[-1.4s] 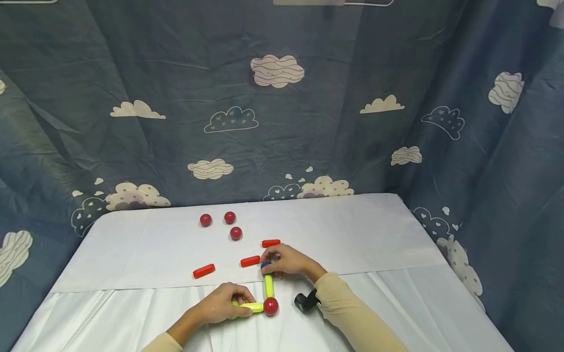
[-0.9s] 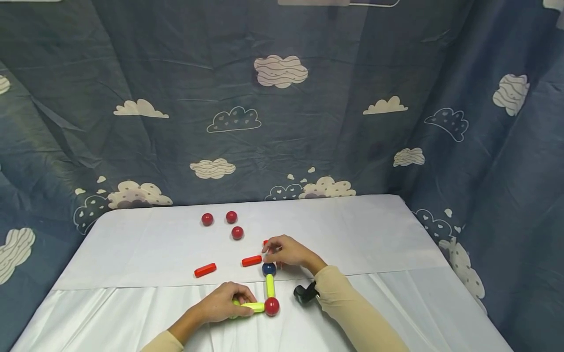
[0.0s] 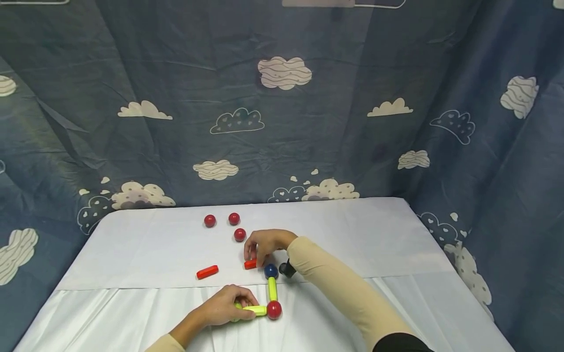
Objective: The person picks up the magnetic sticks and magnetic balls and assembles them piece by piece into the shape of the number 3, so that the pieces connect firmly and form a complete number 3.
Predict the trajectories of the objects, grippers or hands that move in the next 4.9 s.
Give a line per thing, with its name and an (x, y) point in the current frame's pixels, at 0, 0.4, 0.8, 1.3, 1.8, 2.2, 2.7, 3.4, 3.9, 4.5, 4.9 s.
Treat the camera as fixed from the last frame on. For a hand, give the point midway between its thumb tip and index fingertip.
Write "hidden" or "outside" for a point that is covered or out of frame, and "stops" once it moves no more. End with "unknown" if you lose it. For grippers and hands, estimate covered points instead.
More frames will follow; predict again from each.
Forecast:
red magnetic stick: (252, 264) (252, 263) (253, 255) (262, 254) (267, 254) stops
right hand: (262, 263) (262, 262) (262, 255) (269, 251) (273, 251) (273, 253) (273, 252) (273, 252) (272, 252) (275, 248) (272, 238)

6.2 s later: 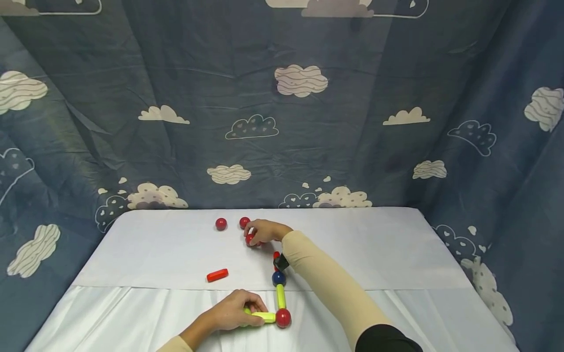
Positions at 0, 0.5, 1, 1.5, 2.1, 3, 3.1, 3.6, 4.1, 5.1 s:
red magnetic ball: (250, 240) (256, 237) (269, 237) (276, 243) (276, 247) stops
right hand: (256, 240) (261, 237) (275, 235) (282, 241) (282, 244) (282, 245) (282, 246) (284, 245) (295, 235) (294, 236)

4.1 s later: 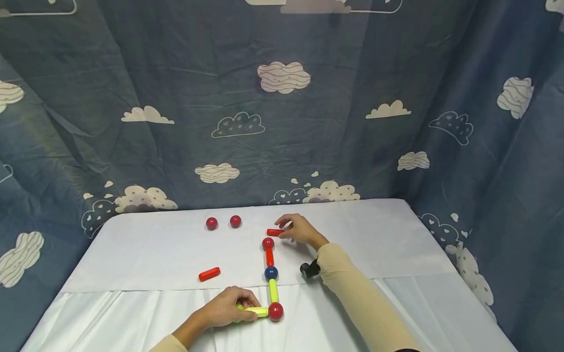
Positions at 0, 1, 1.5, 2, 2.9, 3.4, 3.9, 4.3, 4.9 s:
red magnetic stick: (275, 233) (276, 229) (275, 227) (267, 226) (251, 243) stops
right hand: (285, 230) (285, 231) (285, 229) (277, 227) (261, 244) (262, 245) (264, 242) (275, 238) (279, 249)

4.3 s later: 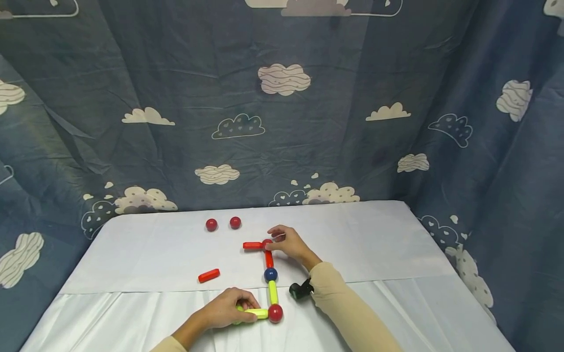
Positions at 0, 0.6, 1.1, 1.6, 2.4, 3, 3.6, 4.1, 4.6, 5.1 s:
red magnetic ball: (211, 225) (211, 225) (211, 225) (211, 225) (211, 225) (211, 225) (212, 225) (212, 224) (212, 227) (228, 241)
left hand: (267, 312) (268, 312) (268, 312) (268, 312) (268, 312) (260, 294) (225, 224) (226, 225) (226, 228) (242, 240)
right hand: (275, 239) (279, 250) (278, 256) stops

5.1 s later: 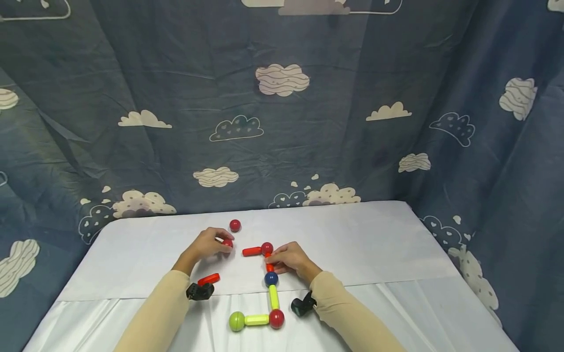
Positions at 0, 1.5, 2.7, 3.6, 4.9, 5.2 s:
red magnetic ball: (227, 244) (236, 252) stops
left hand: (241, 243) (250, 253) (248, 251) (247, 251) (220, 281) (222, 280)

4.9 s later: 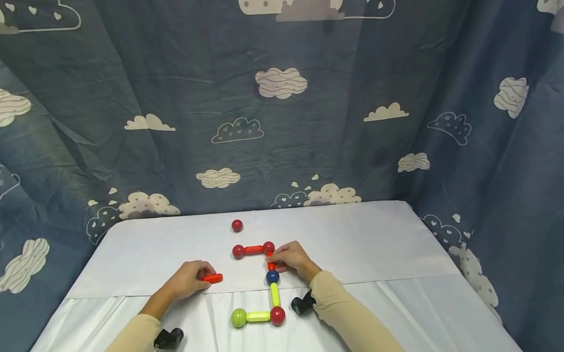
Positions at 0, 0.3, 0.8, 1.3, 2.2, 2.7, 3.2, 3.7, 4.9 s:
red magnetic stick: (211, 279) (214, 278) (223, 278) (236, 281) (251, 278) (255, 279) stops
left hand: (222, 279) (224, 278) (233, 278) (247, 280) (261, 279) (265, 279) (265, 279) (261, 270) (246, 227)

